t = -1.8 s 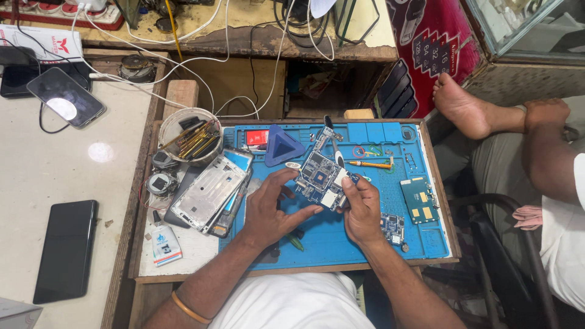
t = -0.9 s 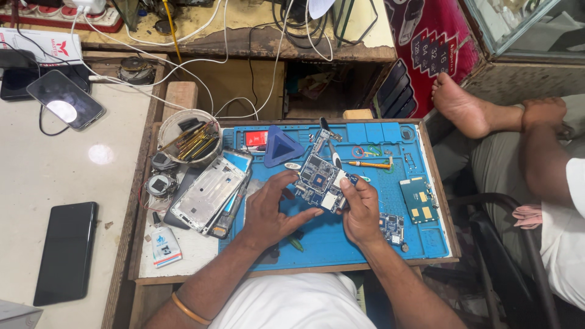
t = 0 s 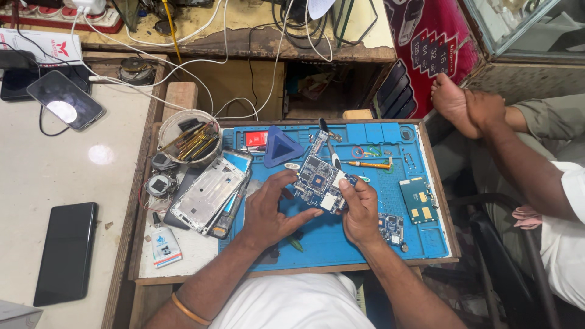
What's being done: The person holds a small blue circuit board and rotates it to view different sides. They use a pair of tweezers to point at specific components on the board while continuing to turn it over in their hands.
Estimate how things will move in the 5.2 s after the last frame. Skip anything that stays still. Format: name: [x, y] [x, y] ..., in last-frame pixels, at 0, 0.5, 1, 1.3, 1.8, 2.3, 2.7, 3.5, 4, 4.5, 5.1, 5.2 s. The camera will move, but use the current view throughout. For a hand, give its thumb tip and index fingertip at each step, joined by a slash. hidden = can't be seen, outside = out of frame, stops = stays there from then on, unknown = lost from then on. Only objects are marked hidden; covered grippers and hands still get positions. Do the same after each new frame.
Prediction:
black toothbrush: [336, 160] [337, 161] [336, 160] [335, 160] [335, 161] [333, 160] [312, 130] [307, 133] [310, 131] stops

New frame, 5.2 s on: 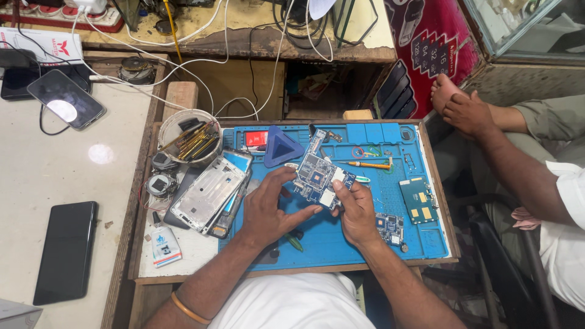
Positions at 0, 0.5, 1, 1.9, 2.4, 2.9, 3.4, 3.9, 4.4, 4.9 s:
black toothbrush: [313, 130] [311, 130] [306, 133] [301, 135] stops

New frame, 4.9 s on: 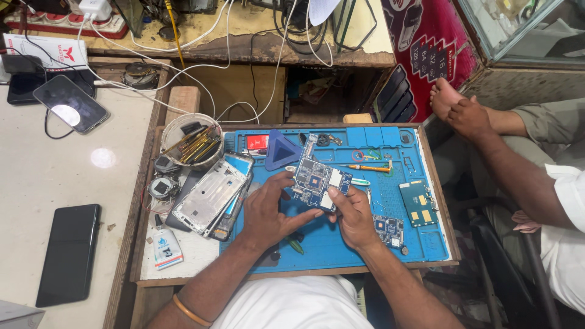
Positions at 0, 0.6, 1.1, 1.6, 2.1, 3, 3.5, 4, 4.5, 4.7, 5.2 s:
blue circuit board with white shields: [315, 180] [315, 181] [315, 180] [313, 182] [297, 167] [294, 164] [294, 166] [273, 155] [290, 167] [269, 160] [278, 170]
black toothbrush: [303, 139] [300, 140] [302, 140] [300, 139] [332, 171] [329, 181] [308, 185] [305, 195] [327, 186] [309, 187] [307, 191]
left hand: [320, 216]/[290, 184] [319, 216]/[289, 183] [318, 215]/[290, 180] [318, 218]/[289, 188] [282, 177]/[279, 162] [277, 167]/[281, 156] [276, 171]/[282, 158] [253, 162]/[258, 153] [270, 166]/[277, 161] [247, 160]/[252, 151] [262, 166]/[271, 149]
right hand: [333, 190]/[322, 193] [331, 191]/[319, 194] [331, 191]/[320, 193] [332, 191]/[322, 195] [335, 185]/[324, 189] [338, 188]/[330, 177] [327, 200]/[316, 181] [319, 203]/[311, 186] [331, 191]/[324, 172] [324, 200]/[314, 180] [316, 207]/[311, 184]

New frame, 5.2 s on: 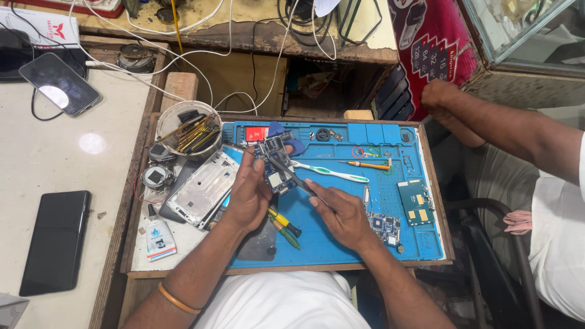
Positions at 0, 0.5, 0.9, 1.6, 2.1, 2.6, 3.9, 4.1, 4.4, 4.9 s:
blue circuit board with white shields: [276, 164] [294, 171] [279, 160] [290, 170] [273, 165] [262, 165] [265, 166] [267, 167] [268, 162] [271, 164]
black toothbrush: [303, 186] [322, 185] [314, 182] [316, 185] [310, 180] [306, 186] [312, 177] [324, 172] [337, 168] [307, 192]
left hand: [260, 159]/[269, 141] [289, 192]/[285, 143] [272, 176]/[268, 136] [288, 190]/[281, 138] [249, 156]/[274, 139] [234, 152]/[272, 146] [236, 152]/[275, 152] [237, 153]/[278, 148] [236, 150]/[279, 141] [238, 150]/[270, 129]
right hand: [312, 202]/[308, 179] [318, 192]/[319, 170] [316, 196]/[315, 174] [317, 198]/[317, 174] [315, 197]/[315, 174] [312, 202]/[310, 179] [317, 195]/[316, 172] [325, 186]/[327, 164] [336, 183]/[340, 160] [317, 207]/[311, 186]

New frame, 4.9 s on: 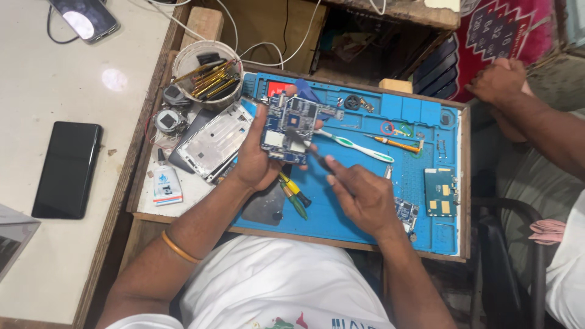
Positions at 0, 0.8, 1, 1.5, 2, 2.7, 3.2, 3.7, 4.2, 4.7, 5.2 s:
blue circuit board with white shields: [290, 127] [286, 130] [283, 131] [286, 139] [288, 141] [300, 145] [293, 144] [280, 131] [278, 128] [272, 124] [270, 126]
black toothbrush: [323, 162] [323, 160] [304, 166] [300, 172] [315, 161] [322, 168] [326, 158] [317, 156] [322, 151] [301, 164] [311, 159]
left hand: [257, 106]/[294, 88] [280, 143]/[300, 104] [251, 118]/[298, 105] [255, 141]/[298, 105] [257, 152]/[302, 105] [283, 178]/[313, 104] [267, 170]/[307, 102] [254, 153]/[288, 89] [253, 151]/[283, 86] [254, 144]/[278, 85] [229, 121]/[267, 83]
right hand: [330, 179]/[328, 157] [323, 173]/[325, 148] [312, 181]/[311, 157] [306, 185]/[305, 162] [317, 177]/[318, 153] [322, 179]/[322, 155] [326, 171]/[329, 147] [321, 173]/[321, 149] [325, 169]/[327, 145] [308, 183]/[307, 159] [317, 175]/[316, 153]

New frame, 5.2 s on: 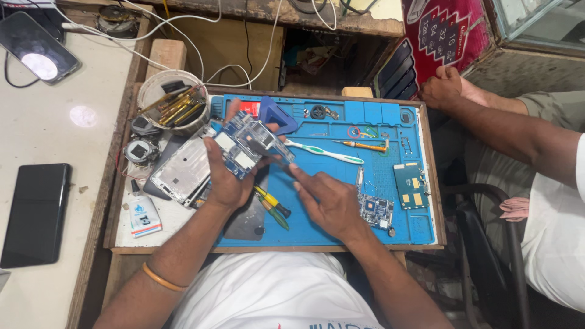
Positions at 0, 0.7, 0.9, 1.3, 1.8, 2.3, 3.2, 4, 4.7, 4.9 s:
blue circuit board with white shields: [244, 143] [256, 148] [250, 139] [238, 132] [244, 135] [250, 144] [246, 137] [272, 161] [240, 137] [238, 136]
black toothbrush: [289, 171] [300, 167] [314, 164] [317, 171] [323, 167] [297, 169] [280, 181] [298, 168] [283, 174] [283, 174]
left hand: [202, 144]/[237, 103] [217, 134]/[254, 107] [206, 131]/[244, 101] [187, 128]/[253, 105] [183, 128]/[267, 106] [209, 153]/[269, 114] [241, 162]/[240, 102] [262, 198]/[282, 122] [222, 157]/[233, 102] [218, 155]/[230, 101]
right hand: [297, 186]/[292, 164] [310, 184]/[304, 162] [324, 180]/[318, 159] [332, 187]/[324, 166] [334, 183]/[329, 161] [306, 188]/[301, 165] [290, 201]/[284, 176] [299, 186]/[299, 160] [294, 193]/[288, 169] [296, 194]/[287, 170]

